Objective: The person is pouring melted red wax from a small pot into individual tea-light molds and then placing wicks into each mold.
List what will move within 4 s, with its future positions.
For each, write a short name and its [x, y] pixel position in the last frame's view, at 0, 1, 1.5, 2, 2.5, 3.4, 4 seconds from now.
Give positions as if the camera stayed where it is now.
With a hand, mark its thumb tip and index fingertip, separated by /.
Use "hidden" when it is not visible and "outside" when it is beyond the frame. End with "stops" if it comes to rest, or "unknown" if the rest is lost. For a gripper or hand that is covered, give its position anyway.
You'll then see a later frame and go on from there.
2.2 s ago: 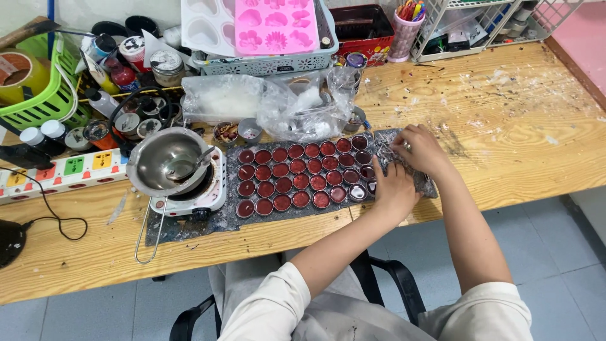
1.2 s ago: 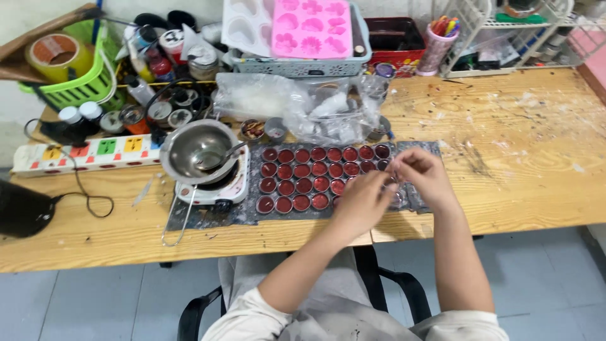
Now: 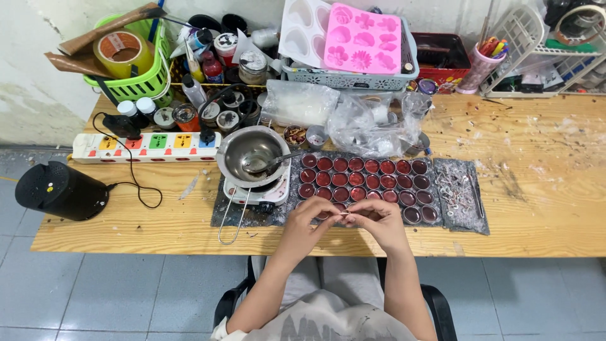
small candle wick with metal tab: [343, 215] [351, 206] [353, 207] [351, 207] [353, 205] stops
left hand: [339, 218]/[337, 212] [348, 209]/[345, 204] [351, 209]/[350, 204] [348, 208]/[344, 205] [348, 208]/[344, 202] [346, 207]/[346, 204] [348, 208]/[346, 199]

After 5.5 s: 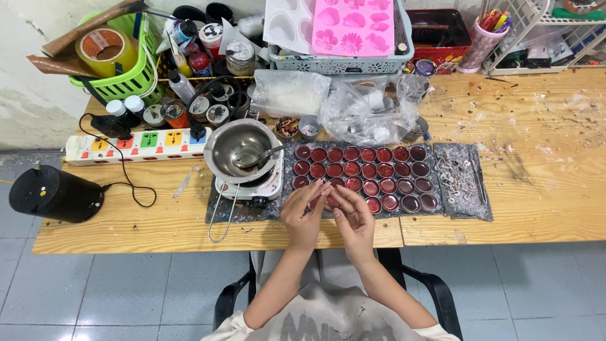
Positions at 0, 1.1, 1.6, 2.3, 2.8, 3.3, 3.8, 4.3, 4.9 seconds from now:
small candle wick with metal tab: [328, 187] [328, 190] [326, 192] [321, 197] [319, 199] [315, 200] [314, 200] hidden hidden
left hand: [326, 192]/[319, 180] [330, 198]/[327, 181] [325, 197]/[321, 179] [323, 205]/[321, 191] [321, 207]/[316, 194] [308, 208]/[310, 197] [309, 209]/[311, 199] [311, 210]/[313, 198] [390, 213]/[391, 199]
right hand: [335, 210]/[340, 187] [332, 202]/[333, 189] [334, 195]/[332, 188] [330, 201]/[329, 193] [325, 207]/[326, 198] [320, 205]/[320, 199] [319, 205]/[319, 200] [334, 195]/[330, 186] [449, 169]/[453, 166]

